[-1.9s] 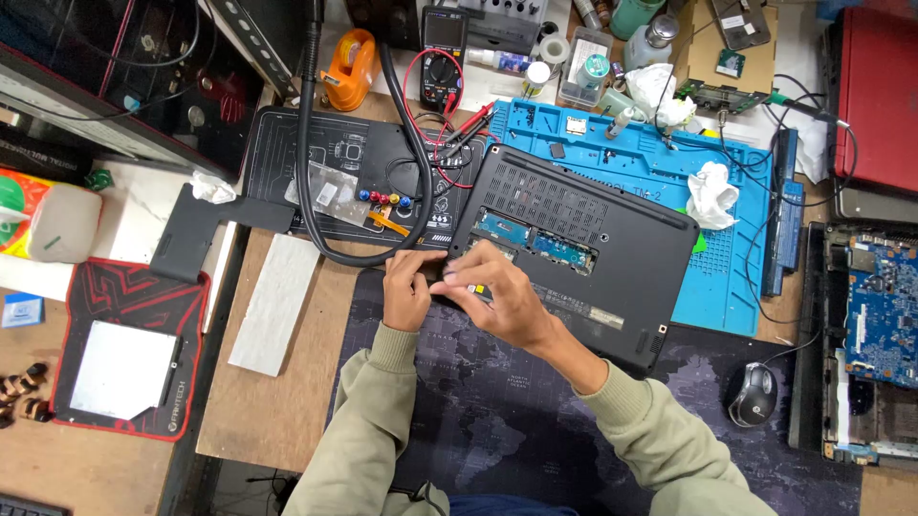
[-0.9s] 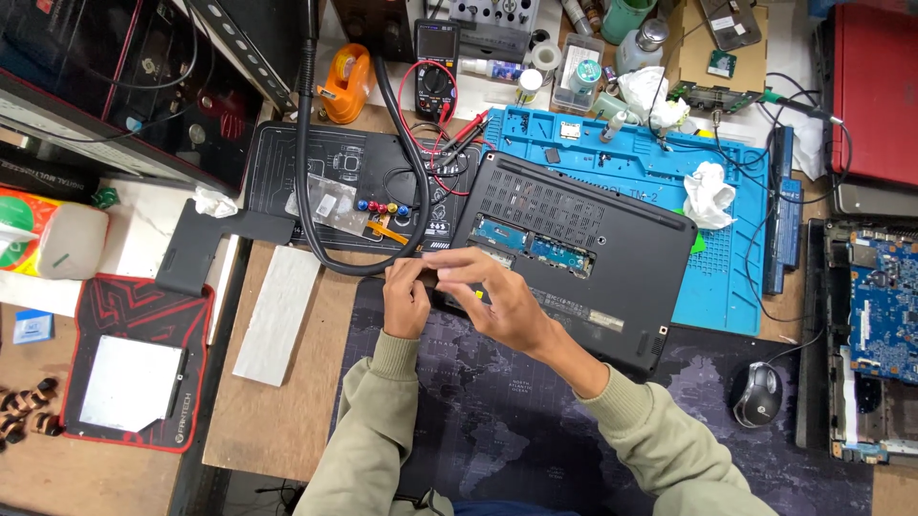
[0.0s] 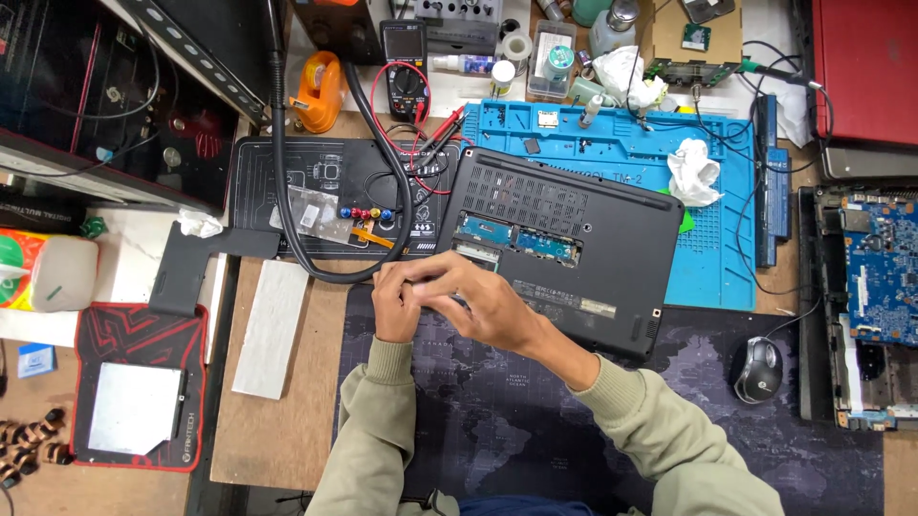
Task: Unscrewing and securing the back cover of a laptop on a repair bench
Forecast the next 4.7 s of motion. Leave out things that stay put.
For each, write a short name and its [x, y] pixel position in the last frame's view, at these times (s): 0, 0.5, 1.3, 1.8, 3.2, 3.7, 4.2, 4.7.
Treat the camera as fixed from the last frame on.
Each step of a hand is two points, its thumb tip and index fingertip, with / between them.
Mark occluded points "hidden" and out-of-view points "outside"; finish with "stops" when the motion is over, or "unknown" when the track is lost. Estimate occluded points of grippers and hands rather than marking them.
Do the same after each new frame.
black L-shaped laptop cover panel: [194, 258] [194, 258] [194, 258] [194, 258] [180, 258] [171, 261] [184, 306] [313, 239]
thin dark-handled screwdriver: hidden hidden [427, 32] [406, 1] hidden hidden hidden hidden
small crumpled white tissue: [199, 224] [199, 224] [199, 224] [199, 224] [199, 224] [199, 224] [240, 245] [245, 240]
left hand: [403, 284]/[426, 273] [401, 283]/[429, 266] [391, 233]/[413, 220] [394, 235]/[415, 221] [194, 281]/[164, 274] [199, 297]/[148, 278] [201, 315]/[158, 310] [338, 287]/[299, 253]
right hand: [414, 301]/[406, 293] [426, 299]/[425, 291] [431, 47]/[431, 47] [409, 22]/[410, 21] [254, 280]/[246, 259] [264, 270]/[235, 238] [246, 292]/[244, 258] [347, 244]/[347, 208]

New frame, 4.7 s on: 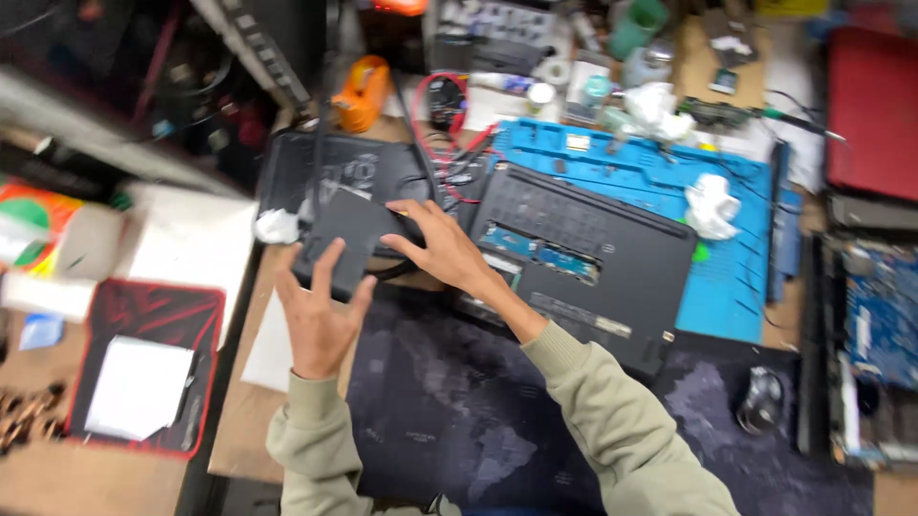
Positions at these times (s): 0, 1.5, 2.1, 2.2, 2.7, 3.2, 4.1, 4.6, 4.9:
black L-shaped laptop cover panel: [351, 232] [514, 261] [511, 260] [510, 258] [509, 261] [516, 255] [525, 252] [524, 243] [525, 242]
left hand: [371, 280]/[340, 244] [487, 355]/[481, 315] [493, 347]/[490, 315] [491, 341]/[491, 315] [497, 328]/[506, 308] [485, 323]/[494, 292] [477, 316]/[470, 278] stops
right hand: [384, 240]/[386, 205] [536, 265]/[538, 233] [532, 263]/[541, 236] [532, 262]/[540, 234] [531, 266]/[540, 233] [502, 343]/[517, 288] [489, 326]/[487, 267] [486, 328]/[474, 265] [484, 327]/[475, 269]

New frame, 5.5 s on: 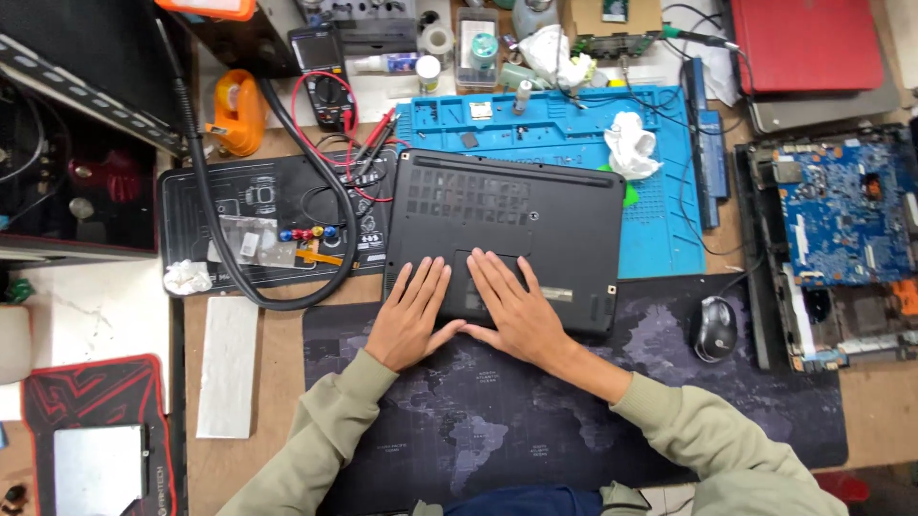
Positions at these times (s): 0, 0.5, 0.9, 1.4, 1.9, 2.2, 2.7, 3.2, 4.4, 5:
left hand: [465, 319]/[452, 270] [477, 280]/[468, 248] [447, 261]/[449, 233] [436, 245]/[432, 218] [437, 245]/[432, 217] [437, 245]/[432, 217] [433, 245]/[419, 216] [432, 245]/[421, 218] [487, 244]/[485, 224] [487, 245]/[486, 224]
right hand: [460, 327]/[466, 262] [467, 329]/[483, 255] [445, 318]/[459, 234] [449, 263]/[452, 224] [450, 263]/[452, 223] [449, 263]/[451, 222] [444, 258]/[446, 220] [437, 247]/[444, 220] [496, 250]/[501, 227] [497, 248]/[500, 227]

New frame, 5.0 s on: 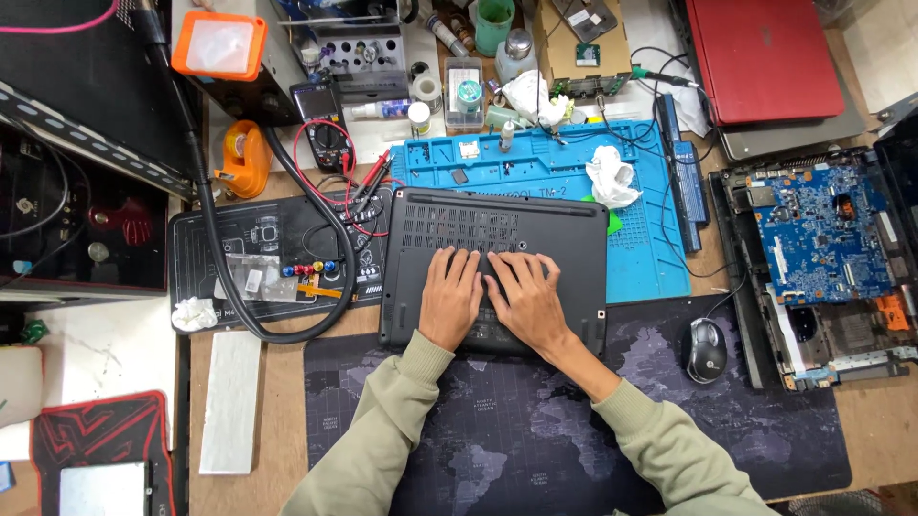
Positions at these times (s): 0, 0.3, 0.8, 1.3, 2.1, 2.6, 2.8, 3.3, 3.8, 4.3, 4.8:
black L-shaped laptop cover panel: [419, 274] [418, 272] [418, 278] [437, 279] stops
thin dark-handled screwdriver: hidden hidden hidden hidden hidden hidden [306, 57] [306, 57] [394, 113] [551, 221] [588, 235]
left hand: [479, 273]/[477, 253] [479, 277]/[476, 254] [477, 293]/[476, 265] [502, 316]/[508, 286] [504, 311]/[509, 275] [402, 263]/[392, 227] [399, 259]/[391, 231] [391, 260]/[387, 232] [393, 261]/[389, 233] [397, 255]/[394, 231] [479, 203]/[479, 190]
right hand: [487, 277]/[490, 257] [485, 279]/[489, 258] [485, 298]/[491, 270] [508, 322]/[519, 287] [506, 319]/[512, 278] [446, 247]/[443, 224] [387, 181]/[362, 144] [358, 124]/[309, 79] [392, 120]/[382, 89] [560, 250]/[557, 264] [594, 260]/[596, 285]

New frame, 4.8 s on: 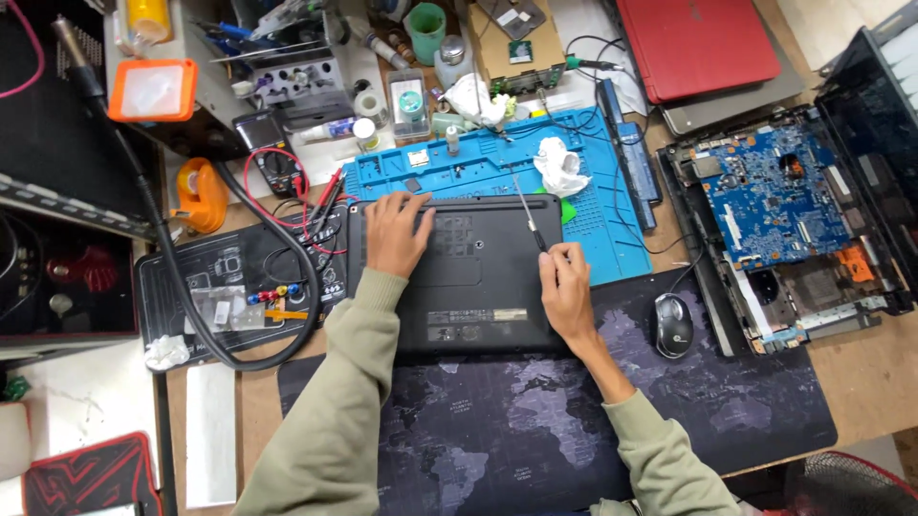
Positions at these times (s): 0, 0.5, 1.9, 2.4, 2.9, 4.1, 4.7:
thin dark-handled screwdriver: [534, 229] [534, 228] [524, 233] [475, 264] [470, 263] [478, 263] [489, 260]
left hand: [431, 212]/[429, 198] [470, 175]/[470, 176] [408, 256]/[410, 257] [408, 270]/[410, 267] [410, 272]/[413, 265] [412, 271]/[422, 264] [416, 274]/[424, 265]
right hand: [544, 254]/[551, 278] [544, 257]/[548, 279] [547, 257]/[547, 281] [507, 265]/[501, 264] [501, 260]/[491, 258] [505, 261]/[496, 258] [510, 259]/[519, 226]

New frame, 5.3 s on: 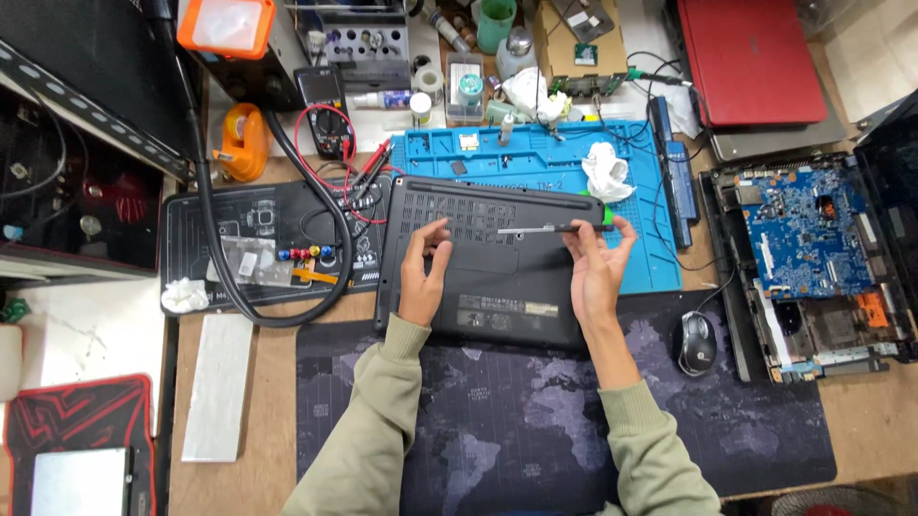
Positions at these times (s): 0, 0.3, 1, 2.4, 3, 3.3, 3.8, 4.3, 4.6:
thin dark-handled screwdriver: [554, 228] [567, 228] [558, 226] [547, 226] [543, 233] [548, 232] [549, 230] [537, 230] [537, 238]
left hand: [444, 241]/[444, 220] [450, 244]/[457, 230] [499, 283]/[515, 259] stops
right hand: [588, 226]/[616, 220] [598, 220]/[619, 219] [560, 225]/[585, 205] [555, 218]/[561, 207] [547, 224]/[565, 218] [545, 226]/[565, 222] [548, 223]/[565, 213] [538, 230]/[549, 217] [541, 238]/[557, 230]

